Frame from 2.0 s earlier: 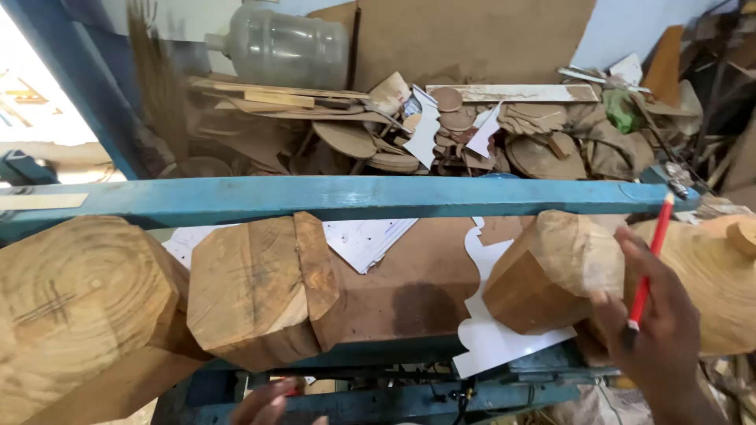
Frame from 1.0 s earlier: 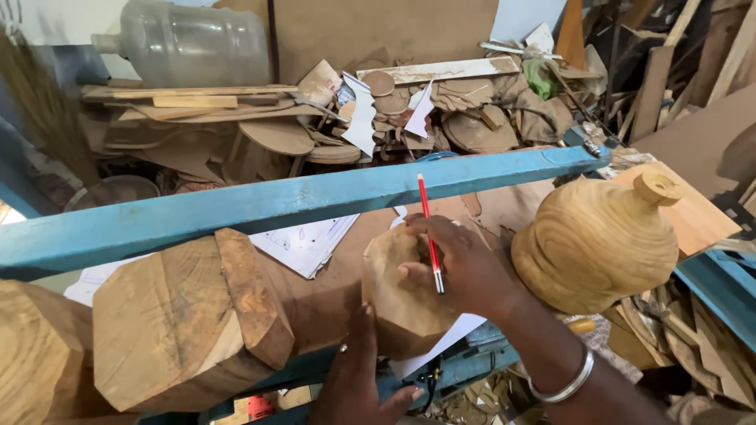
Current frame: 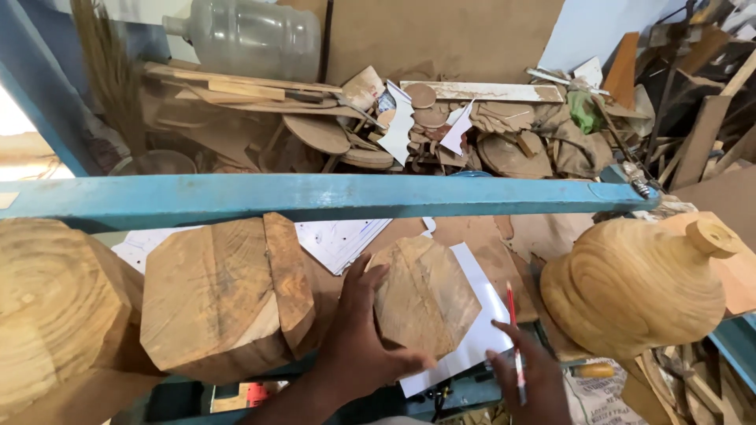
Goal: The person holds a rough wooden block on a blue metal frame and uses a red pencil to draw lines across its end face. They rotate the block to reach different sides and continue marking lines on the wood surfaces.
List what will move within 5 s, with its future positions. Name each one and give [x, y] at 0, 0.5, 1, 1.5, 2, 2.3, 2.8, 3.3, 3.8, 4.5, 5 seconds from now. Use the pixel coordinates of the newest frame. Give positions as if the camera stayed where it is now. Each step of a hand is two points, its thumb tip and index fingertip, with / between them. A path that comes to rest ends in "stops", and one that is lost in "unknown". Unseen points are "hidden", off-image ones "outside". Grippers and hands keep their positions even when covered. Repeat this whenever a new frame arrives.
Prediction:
small octagonal wooden block: [425, 297] [411, 286] [417, 294] [426, 316] [432, 343] [432, 349] [432, 351] stops
red pencil: [516, 342] [509, 332] [511, 309] [572, 321] [550, 353] [539, 351] [536, 351] [543, 356] [545, 358] [532, 349] [530, 345]
white template with a scalloped edge: [469, 321] [480, 295] [482, 276] [485, 264] stops
left hand: [427, 363]/[379, 267] [423, 342]/[376, 259] [426, 361]/[382, 272] [430, 395]/[388, 298] outside/[396, 329] outside/[402, 334] outside/[402, 338] outside/[398, 340] outside/[396, 340] stops
right hand: [494, 356]/[497, 329] [509, 348]/[500, 327] [509, 325]/[503, 309] [596, 320]/[560, 305] [547, 356]/[537, 346] [534, 360]/[528, 343] [529, 359]/[535, 343] [533, 364]/[540, 347] [534, 368]/[540, 353] [520, 353]/[524, 343] [520, 352]/[526, 337]

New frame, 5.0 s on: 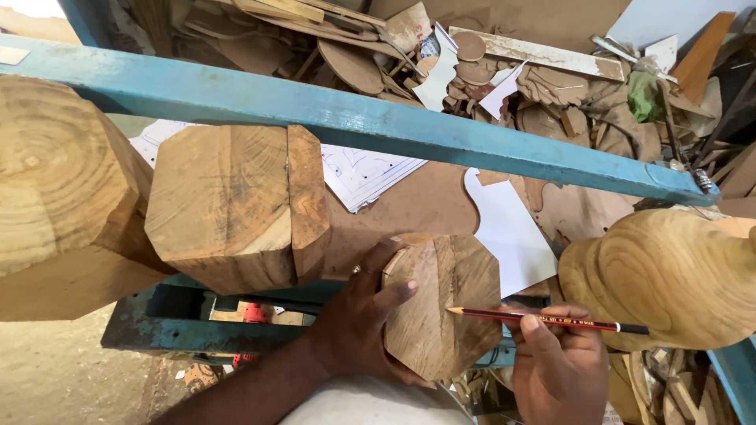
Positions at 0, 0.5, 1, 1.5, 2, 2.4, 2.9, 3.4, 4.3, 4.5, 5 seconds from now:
small octagonal wooden block: [442, 306] [440, 308] [437, 307] [437, 309] [436, 309] [436, 310] [436, 309] [444, 280] [450, 241] [448, 241] [455, 283]
red pencil: [548, 320] [550, 315] [549, 335] [550, 341] [547, 312] [546, 306] [547, 312] [571, 349] [595, 352] [593, 346] [574, 298]
left hand: [423, 385]/[410, 287] [423, 387]/[409, 291] [420, 386]/[406, 288] [420, 387]/[404, 291] [418, 389]/[407, 292] [417, 391]/[408, 295] [418, 389]/[408, 293] [424, 360]/[417, 250] [449, 251]/[408, 196] [435, 234]/[412, 191] [431, 284]/[430, 241]
right hand: [535, 325]/[545, 312] [534, 317]/[545, 312] [535, 341]/[551, 325] [537, 342]/[552, 330] [533, 318]/[547, 304] [530, 313]/[544, 301] [531, 319]/[547, 308] [562, 359]/[575, 345] [586, 355]/[602, 352] [585, 348]/[601, 344] [567, 306]/[576, 291]

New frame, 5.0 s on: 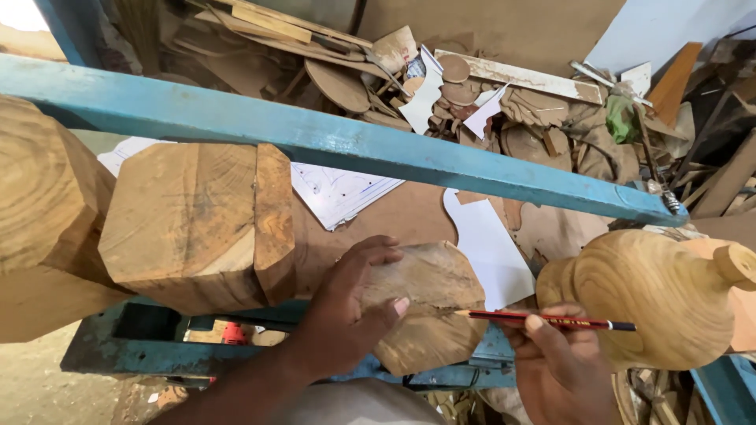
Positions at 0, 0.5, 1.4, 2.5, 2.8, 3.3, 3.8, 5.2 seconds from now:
small octagonal wooden block: [423, 305] [418, 311] [412, 316] [414, 319] [413, 320] [408, 266] [421, 262] [413, 294]
red pencil: [546, 320] [532, 314] [529, 313] [525, 309] [530, 329] [553, 348] [576, 361] [551, 308]
left hand: [399, 305]/[399, 261] [395, 316]/[395, 272] [393, 318]/[391, 274] [393, 323]/[391, 283] [391, 322]/[386, 282] [395, 236]/[394, 203] [465, 288]/[414, 212] [426, 364]/[421, 284]
right hand: [539, 327]/[547, 313] [523, 321]/[531, 307] [516, 321]/[527, 307] [513, 318]/[526, 305] [514, 335]/[529, 321] [545, 356]/[558, 340] [565, 366]/[578, 353] [546, 312]/[554, 300]

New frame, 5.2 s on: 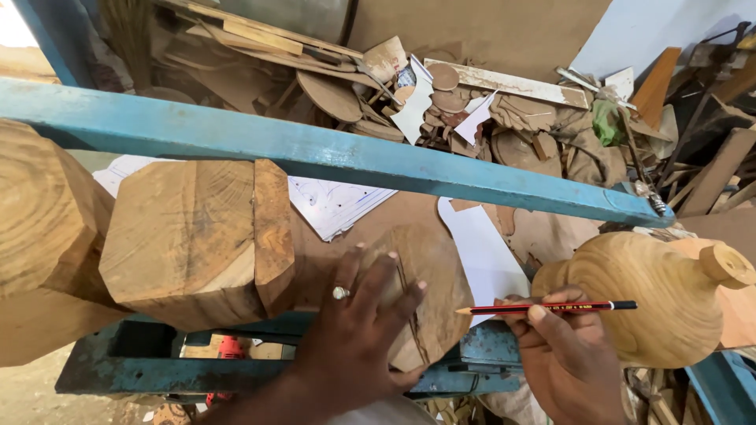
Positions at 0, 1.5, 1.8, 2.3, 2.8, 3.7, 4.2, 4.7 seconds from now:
small octagonal wooden block: [411, 297] [411, 313] [411, 314] [413, 318] [410, 290] [425, 257] [432, 263] [435, 314]
red pencil: [546, 308] [524, 329] [528, 326] [527, 343] [548, 338] [581, 352] [576, 344] [554, 307]
left hand: [426, 367]/[419, 287] [410, 387]/[407, 313] [416, 382]/[408, 311] [413, 382]/[408, 316] [413, 363]/[407, 276] [439, 325]/[420, 250] [441, 327]/[403, 244] [430, 388]/[411, 304]
right hand: [542, 312]/[548, 300] [510, 339]/[523, 322] [515, 332]/[526, 321] [512, 345]/[527, 332] [534, 345]/[545, 332] [577, 357]/[587, 345] [571, 347]/[578, 335] [550, 313]/[557, 300]

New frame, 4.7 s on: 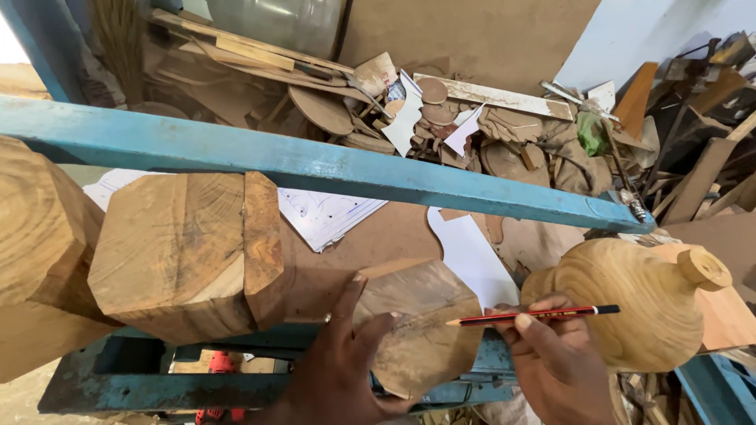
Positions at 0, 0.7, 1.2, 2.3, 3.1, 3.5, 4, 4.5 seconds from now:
red pencil: [533, 315] [525, 314] [530, 322] [529, 334] [522, 325] [518, 315] [519, 315] [549, 323]
left hand: [412, 401]/[391, 317] [412, 403]/[392, 318] [411, 403]/[392, 319] [406, 405]/[390, 321] [402, 407]/[386, 325] [402, 410]/[389, 325] [404, 408]/[391, 324] [405, 386]/[395, 295]
right hand: [529, 322]/[536, 308] [515, 321]/[524, 307] [519, 330]/[527, 315] [514, 341]/[525, 325] [509, 334]/[520, 318] [504, 321]/[518, 306] [509, 324]/[521, 310] [542, 328]/[550, 316]

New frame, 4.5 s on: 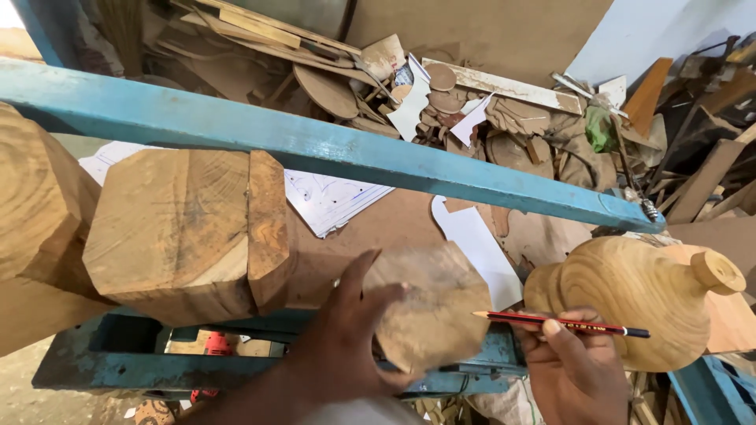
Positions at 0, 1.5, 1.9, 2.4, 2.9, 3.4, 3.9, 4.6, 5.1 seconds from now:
small octagonal wooden block: [425, 307] [423, 252] [388, 262] [416, 262] [408, 267] [410, 271] [422, 303] [418, 307] [419, 293]
red pencil: [561, 323] [586, 399] [579, 408] [565, 396] [545, 397] [534, 364] [517, 315] [522, 318] [529, 335]
left hand: [412, 382]/[404, 289] [442, 311]/[398, 241] [386, 328]/[355, 245] [448, 328]/[394, 241] [418, 333]/[393, 264] [401, 340]/[392, 264] [408, 382]/[407, 305] [399, 391]/[403, 318] [402, 373]/[403, 301]
right hand: [553, 327]/[562, 316] [583, 404]/[593, 395] [576, 413]/[580, 405] [560, 401]/[566, 390] [541, 404]/[548, 394] [532, 368]/[538, 362] [510, 320]/[518, 310] [511, 324]/[521, 313] [518, 342]/[533, 328]

